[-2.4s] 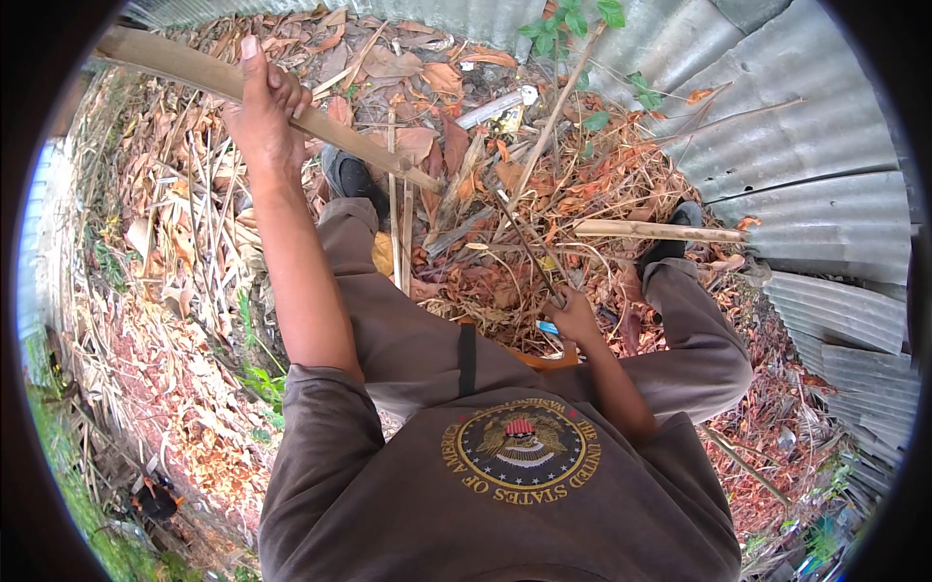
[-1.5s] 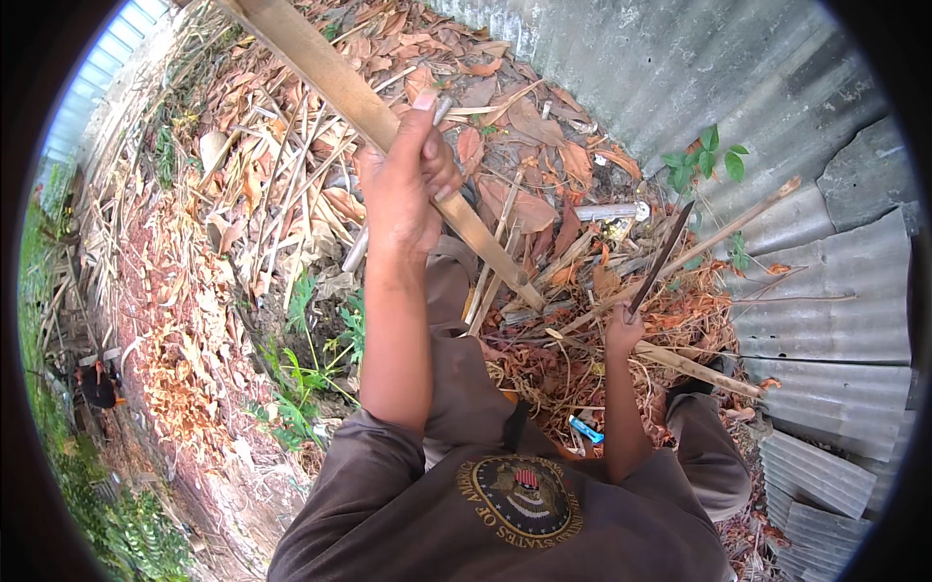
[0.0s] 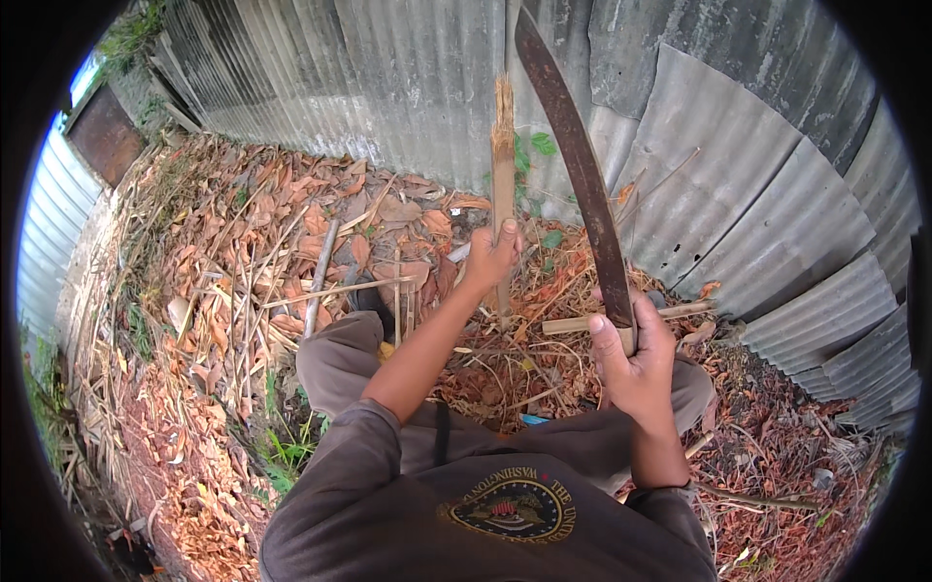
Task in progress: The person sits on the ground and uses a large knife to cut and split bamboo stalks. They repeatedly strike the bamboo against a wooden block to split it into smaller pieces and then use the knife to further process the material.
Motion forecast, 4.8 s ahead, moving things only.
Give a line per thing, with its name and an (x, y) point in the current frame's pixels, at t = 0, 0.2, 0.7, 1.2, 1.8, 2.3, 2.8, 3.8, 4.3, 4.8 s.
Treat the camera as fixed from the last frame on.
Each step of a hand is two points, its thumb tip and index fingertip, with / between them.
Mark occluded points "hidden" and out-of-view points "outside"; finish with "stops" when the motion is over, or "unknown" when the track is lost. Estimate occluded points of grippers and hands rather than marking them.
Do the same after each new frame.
large dark machete: (585, 182) (587, 222) (562, 205) (585, 170) (589, 194) (678, 199) (678, 166) (680, 243) (577, 220) (570, 226)
wide bamboo slat: (504, 204) (543, 221) (523, 217) (527, 215) (552, 241) (576, 263) (573, 270) (568, 287) (536, 251) (536, 238)
thin straight bamboo strip: (335, 291) (335, 291) (335, 291) (335, 291) (335, 291) (335, 291) (351, 296) (341, 377) hidden hidden
left hand: (510, 220)/(516, 253) (536, 240)/(541, 269) (522, 238)/(529, 267) (523, 242)/(529, 269) (536, 270)/(524, 258) (340, 289)/(338, 272) (349, 302)/(351, 298) (333, 330)/(314, 324) (508, 262)/(479, 167) (554, 240)/(557, 248)
right hand: (590, 318)/(599, 295) (597, 327)/(609, 304) (588, 292)/(607, 258) (591, 283)/(620, 236) (609, 289)/(618, 266) (650, 299)/(655, 279) (642, 283)/(645, 263) (631, 330)/(641, 308) (569, 318)/(593, 294) (572, 326)/(579, 309)

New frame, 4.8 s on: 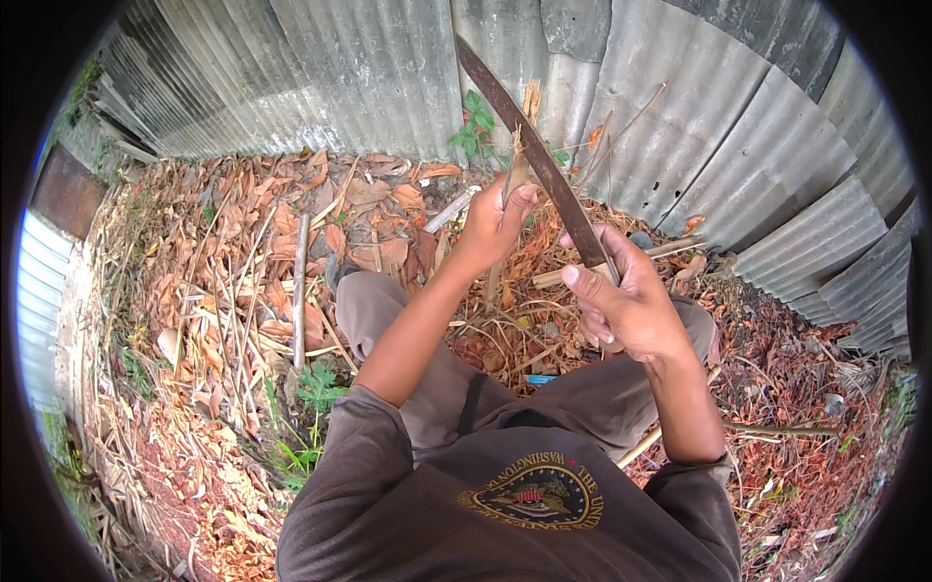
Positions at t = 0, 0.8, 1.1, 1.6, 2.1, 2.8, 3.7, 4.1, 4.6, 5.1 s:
large dark machete: (545, 167) (612, 147) (531, 191) (535, 187) (541, 172) (582, 132) (533, 179) (518, 187) (538, 199) (519, 217)
wide bamboo slat: (510, 189) (507, 195) (508, 219) (494, 190) (499, 191) (503, 174) (500, 210) (506, 194) (514, 214) (493, 211)
left hand: (529, 188)/(534, 197) (523, 188)/(529, 200) (525, 210)/(531, 222) (504, 212)/(510, 226) (508, 196)/(512, 209) (508, 195)/(512, 212) (510, 215)/(514, 229) (518, 207)/(521, 213) (492, 173)/(450, 111) (520, 126)/(508, 76)
right hand: (565, 271)/(569, 253) (592, 237)/(615, 197) (564, 267)/(575, 241) (552, 265)/(570, 228) (549, 238)/(569, 202) (561, 184)/(581, 144) (565, 263)/(555, 250) (547, 276)/(546, 261) (563, 289)/(555, 271) (535, 274)/(545, 248)

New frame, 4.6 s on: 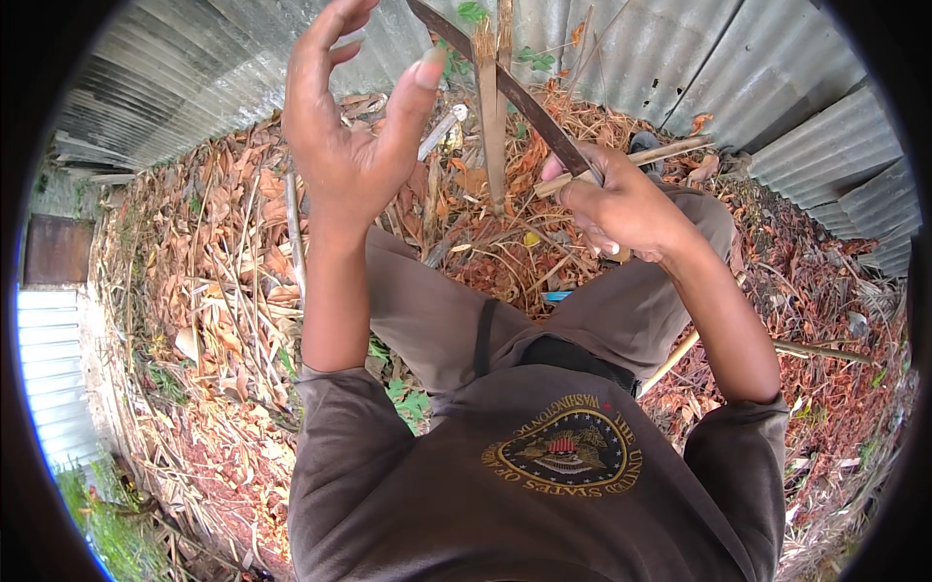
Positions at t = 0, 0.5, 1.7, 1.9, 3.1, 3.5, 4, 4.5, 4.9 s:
large dark machete: (517, 96) (498, 120) (494, 137) (492, 170) (509, 158) (520, 199) (512, 182) (508, 175) (498, 181)
wide bamboo slat: (491, 116) (459, 114) (460, 118) (460, 129) (474, 134) (484, 130) (432, 137) (442, 156) (443, 152)
long thin curved bamboo strip: hidden hidden (460, 64) (465, 91) (484, 107) (494, 117) (450, 118) (458, 142) (437, 130)
left hand: (435, 61)/(373, 9) (472, 12)/outside outside outside (496, 8)/outside (516, 11)/outside (384, 30)/(362, 24) (373, 49)/(354, 39) (361, 43)/(365, 46)
right hand: (564, 194)/(551, 176) (529, 181)/(537, 151) (510, 188)/(510, 180) (504, 217)/(510, 208) (527, 212)/(524, 211) (537, 239)/(542, 235) (550, 205)/(552, 195) (559, 194)/(558, 187) (534, 220)/(542, 209)

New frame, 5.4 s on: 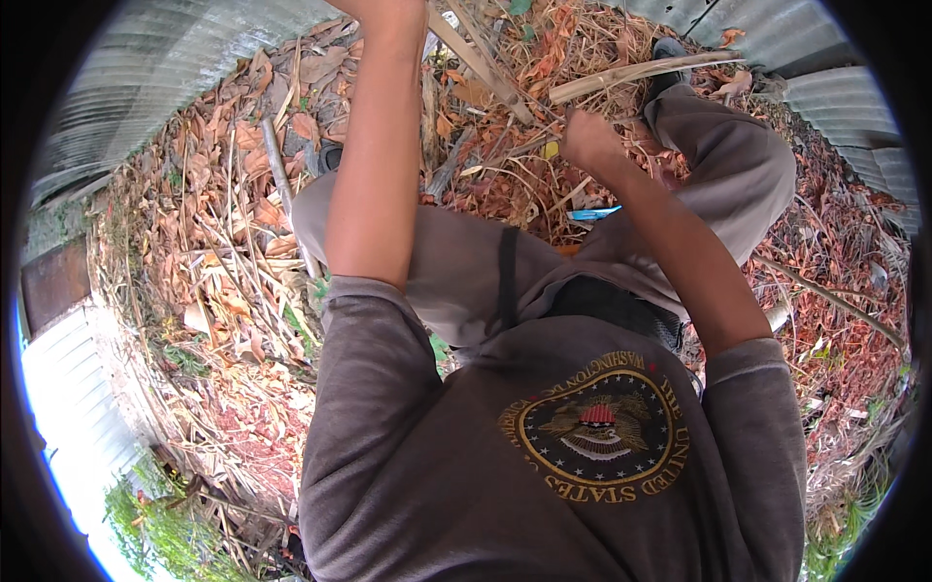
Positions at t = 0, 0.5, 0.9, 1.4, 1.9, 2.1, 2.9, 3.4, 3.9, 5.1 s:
large dark machete: (536, 119) (565, 80) (569, 56) (551, 113) (541, 108) (543, 115) (541, 126) (528, 94) (508, 96) (519, 69)
wide bamboo slat: (466, 51) (504, 69) (508, 55) (455, 49) (470, 48) (464, 43) (428, 31) (417, 46) (406, 42) outside
long thin curved bamboo strip: (466, 22) (508, 45) (514, 19) (465, 16) (464, 14) (459, 7) (437, 7) outside (414, 21) outside
left hand: outside outside outside outside outside outside outside (255, 3)/(310, 17) (246, 6)/(302, 15) outside
right hand: (571, 140)/(576, 130) (617, 95)/(611, 85) (617, 73)/(615, 65) (590, 142)/(592, 131) (579, 152)/(583, 140) (582, 149)/(586, 145) (579, 152)/(582, 146) (577, 97)/(577, 96) (548, 127)/(551, 119) (572, 135)/(572, 116)

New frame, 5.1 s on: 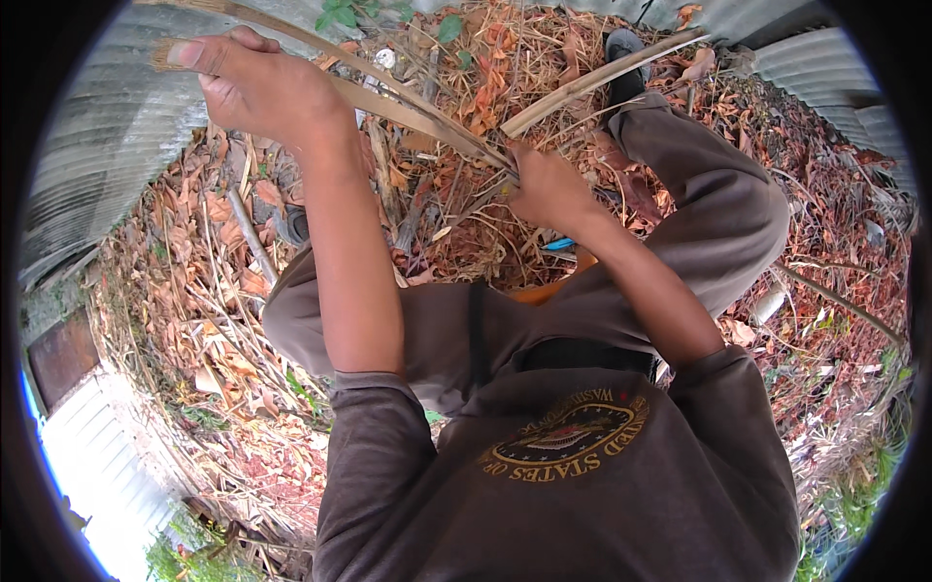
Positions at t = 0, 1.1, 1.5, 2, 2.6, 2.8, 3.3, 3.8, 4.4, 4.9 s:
large dark machete: (449, 122) (444, 133) (489, 162) (481, 163) (481, 185) (483, 180) (514, 188) (471, 222) (501, 174) (515, 175)
wide bamboo slat: (347, 92) (357, 79) (342, 86) (332, 92) (345, 125) (347, 129) (367, 127) (322, 111) (320, 138) (341, 109)
long thin curved bamboo strip: (349, 58) (367, 55) (370, 59) (353, 52) (407, 61) (407, 61) (426, 56) (370, 64) (333, 96) (375, 59)
left hand: (171, 64)/(259, 51) (190, 46)/(264, 25) (190, 66)/(258, 40) (179, 72)/(235, 48) (187, 77)/(256, 59) (188, 78)/(256, 61) (216, 40)/(286, 39) (180, 105)/(249, 76) (156, 177)/(212, 135) (159, 128)/(219, 100)
right hand: (517, 186)/(516, 160) (484, 196)/(492, 163) (524, 212)/(534, 203) (513, 221)/(523, 226) (500, 155)/(479, 211) (498, 162)/(489, 212) (508, 170)/(518, 206) (513, 214)/(528, 196) (535, 220)/(544, 208) (528, 232)/(533, 217)

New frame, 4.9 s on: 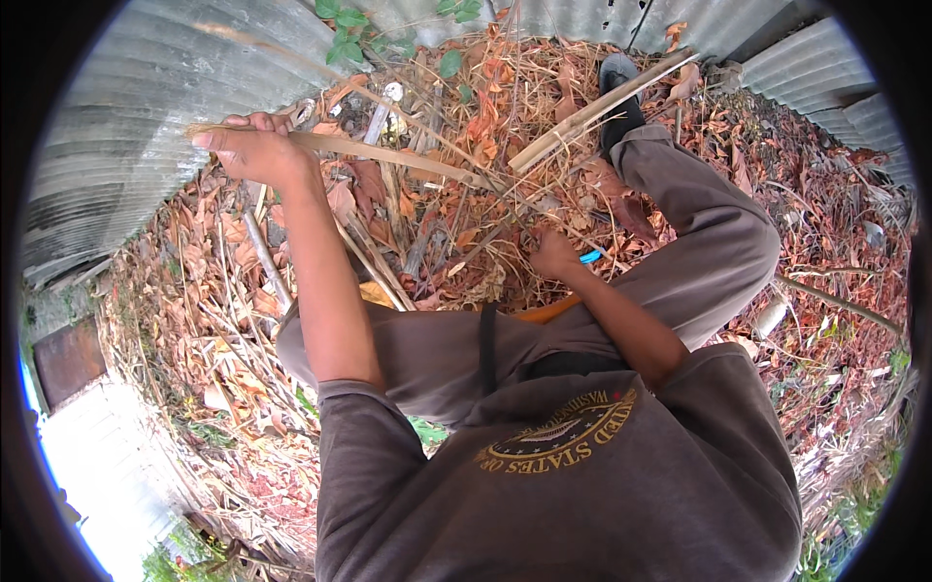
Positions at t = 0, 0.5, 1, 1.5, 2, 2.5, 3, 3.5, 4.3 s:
large dark machete: (513, 204) (522, 210) (501, 214) (510, 243) (497, 217) (559, 83) (542, 87) (575, 67) outside
wide bamboo slat: (349, 147) (349, 160) (316, 196) (315, 203) (216, 248) (254, 260) (263, 246) (248, 256) (230, 262)
long thin curved bamboo strip: (379, 99) (379, 95) (516, 94) (522, 87) (522, 94) (548, 133) (553, 137) (547, 149) outside
left hand: (190, 156)/(242, 135) (189, 160)/(236, 146) (154, 208)/(202, 190) (184, 199)/(228, 187) (106, 337)/(133, 297) (144, 344)/(169, 309) (145, 319)/(176, 289) (153, 313)/(183, 286) (179, 308)/(195, 246)
right hand: (527, 258)/(532, 243) (536, 247)/(551, 242) (528, 249)/(539, 241) (525, 262)/(539, 250) (527, 254)/(530, 240) (552, 117)/(555, 121) (558, 111)/(566, 119) (554, 111)/(558, 116) outside

